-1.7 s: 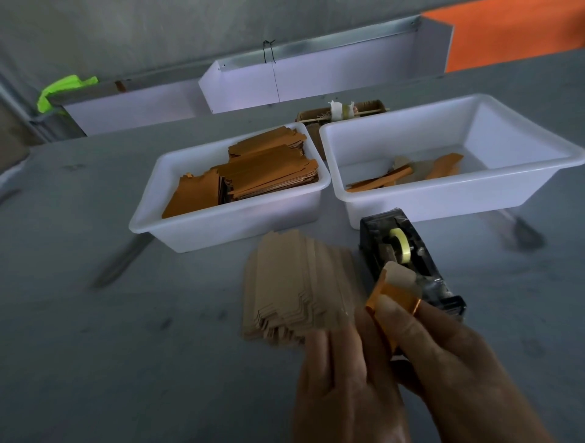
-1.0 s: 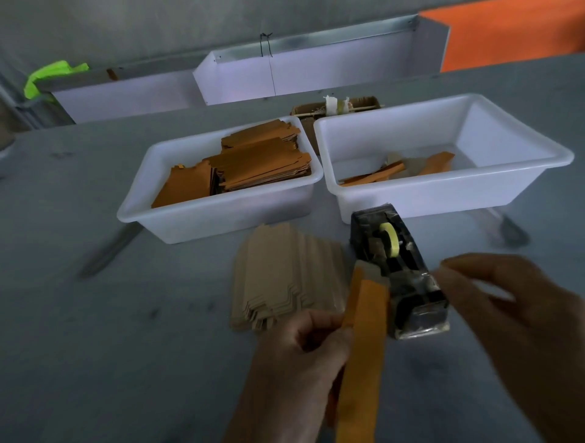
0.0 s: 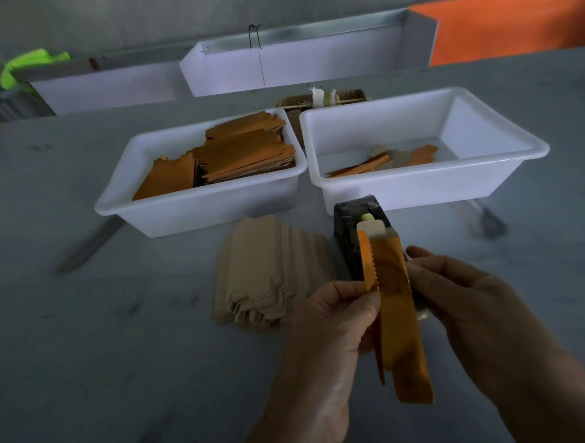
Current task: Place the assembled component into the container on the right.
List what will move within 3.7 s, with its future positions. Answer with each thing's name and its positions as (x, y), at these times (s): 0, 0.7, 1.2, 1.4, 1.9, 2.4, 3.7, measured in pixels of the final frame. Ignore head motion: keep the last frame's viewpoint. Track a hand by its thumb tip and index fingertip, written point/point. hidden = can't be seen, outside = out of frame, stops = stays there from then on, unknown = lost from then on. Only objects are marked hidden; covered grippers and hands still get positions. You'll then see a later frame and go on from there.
copper foil card box blank: (395, 311) (402, 308) (402, 310) (401, 307) (402, 314) (408, 303) (366, 314)
left hand: (377, 292)/(388, 293) (390, 290)/(396, 287) (391, 282)/(399, 283) (392, 281)/(400, 283) (395, 293)/(398, 299) (404, 285)/(409, 284) (364, 285)/(368, 276)
right hand: (412, 275)/(390, 280) (398, 304)/(399, 295) (399, 302)/(407, 308) (403, 301)/(408, 311) (400, 304)/(401, 307) (413, 302)/(417, 315) (387, 323)/(383, 279)

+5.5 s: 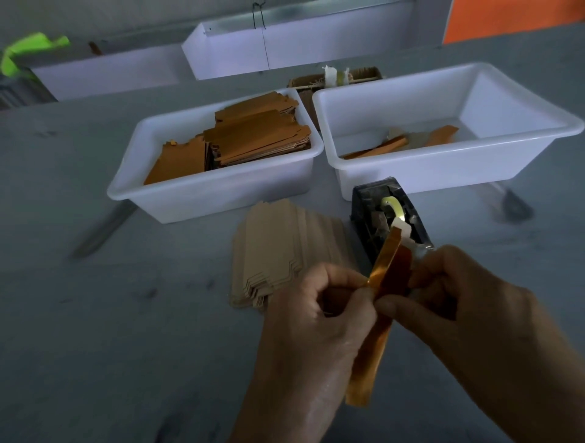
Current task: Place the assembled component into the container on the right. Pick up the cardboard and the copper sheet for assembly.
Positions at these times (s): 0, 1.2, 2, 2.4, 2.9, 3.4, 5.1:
copper foil card box blank: (380, 309) (418, 141) stops
copper foil card box blank: (271, 240) (280, 252) (313, 269) (314, 270) (327, 280) (329, 280) (384, 316)
left hand: (383, 285)/(387, 287) (305, 296)/(296, 300) (298, 276)/(274, 240) (332, 280)/(318, 260) (340, 282)/(337, 269) (353, 265)/(363, 307) (374, 339)/(373, 320)
right hand: (379, 317)/(399, 292) (326, 225)/(317, 200) (333, 276)/(339, 292) (345, 291)/(353, 299) (337, 312)/(349, 289) (347, 305)/(335, 266) (363, 283)/(364, 286)

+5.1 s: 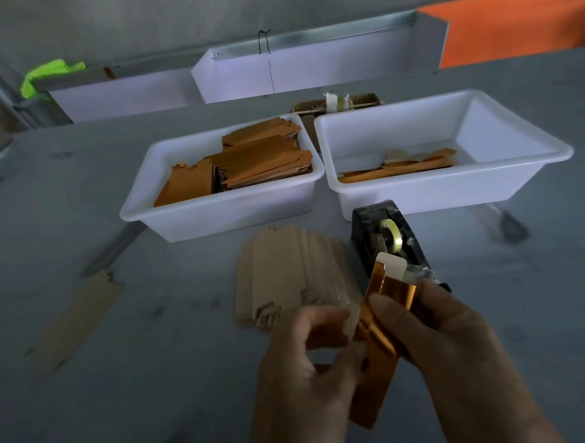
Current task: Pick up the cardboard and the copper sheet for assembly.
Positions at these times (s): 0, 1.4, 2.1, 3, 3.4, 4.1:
copper foil card box blank: (381, 338) (394, 336) (411, 316) (433, 309) (436, 312) (426, 325)
left hand: (373, 360)/(371, 342) (380, 320)/(391, 330) (403, 300)/(419, 305) (427, 285)/(434, 282) (431, 288)/(434, 285) (428, 305)/(435, 301)
right hand: (360, 305)/(362, 308) (438, 290)/(433, 273) (424, 270)/(416, 282) (431, 308)/(439, 321) (484, 321)/(462, 317) (447, 321)/(443, 280)

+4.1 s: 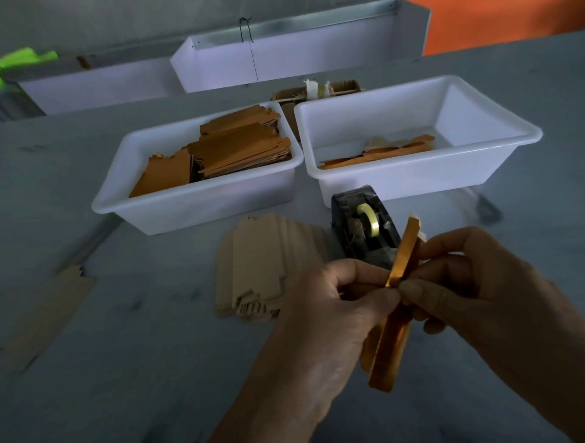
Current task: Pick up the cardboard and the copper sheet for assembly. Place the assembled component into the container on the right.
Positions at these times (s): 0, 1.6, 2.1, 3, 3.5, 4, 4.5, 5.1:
copper foil card box blank: (397, 303) (390, 149) stops
copper foil card box blank: (259, 256) (259, 261) (276, 256) (278, 255) (291, 277) (304, 281) (343, 324) (349, 301)
left hand: (398, 284)/(404, 280) (291, 345)/(277, 323) (319, 310)/(299, 281) (272, 254)/(268, 255) (305, 275)/(300, 270) (317, 256)/(326, 308) (349, 316)/(356, 297) (341, 315)/(341, 303)
right hand: (412, 297)/(411, 258) (294, 221)/(295, 218) (301, 271)/(314, 292) (308, 264)/(318, 255) (316, 300)/(319, 282) (320, 301)/(303, 236) (340, 302)/(323, 292) (331, 291)/(329, 275)

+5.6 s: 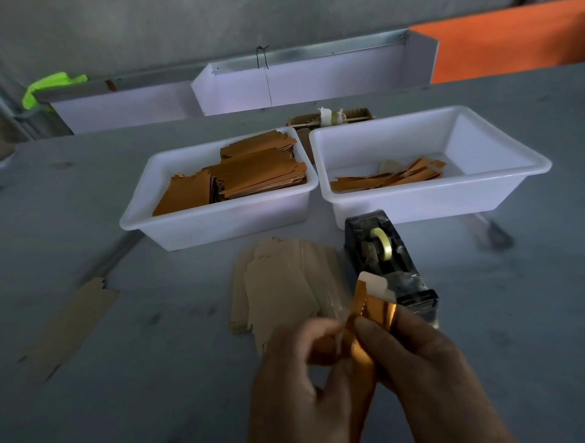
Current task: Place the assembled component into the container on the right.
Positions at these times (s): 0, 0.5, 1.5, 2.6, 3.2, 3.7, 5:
copper foil card box blank: (364, 352) (375, 337) (406, 314) (410, 311) (400, 330) (405, 330) (394, 319)
left hand: (360, 360)/(364, 332) (360, 318)/(373, 328) (387, 296)/(397, 299) (403, 291)/(407, 296) (403, 299)/(405, 301) (396, 306)/(415, 311) (387, 298)/(359, 279)
right hand: (352, 329)/(341, 319) (428, 263)/(429, 264) (414, 297)/(412, 305) (466, 298)/(468, 300) (426, 344)/(407, 268) (387, 321)/(417, 272) (388, 333)/(368, 303)

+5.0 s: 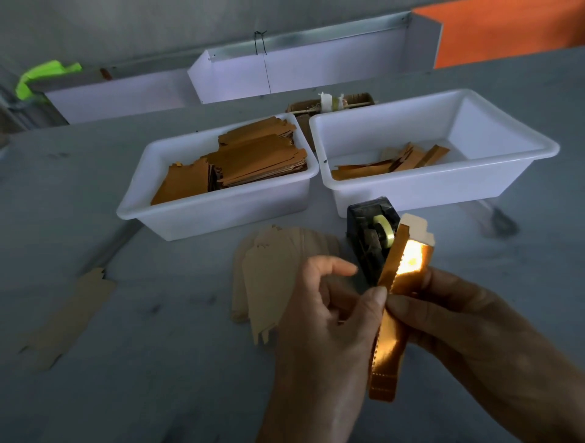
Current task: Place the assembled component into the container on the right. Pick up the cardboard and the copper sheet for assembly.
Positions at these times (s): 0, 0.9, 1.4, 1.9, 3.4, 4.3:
copper foil card box blank: (399, 306) (389, 160) stops
copper foil card box blank: (273, 280) (273, 273) (282, 281) (313, 286) (352, 333) (365, 314)
left hand: (392, 284)/(363, 266) (337, 341)/(307, 310) (326, 328)/(312, 342) (300, 305)/(252, 260) (356, 316)/(372, 304) (320, 321)/(321, 323)
right hand: (392, 320)/(371, 290) (396, 121)/(412, 115) (309, 311)/(320, 317) (341, 302)/(346, 304) (349, 324)/(334, 313) (346, 311)/(338, 306)

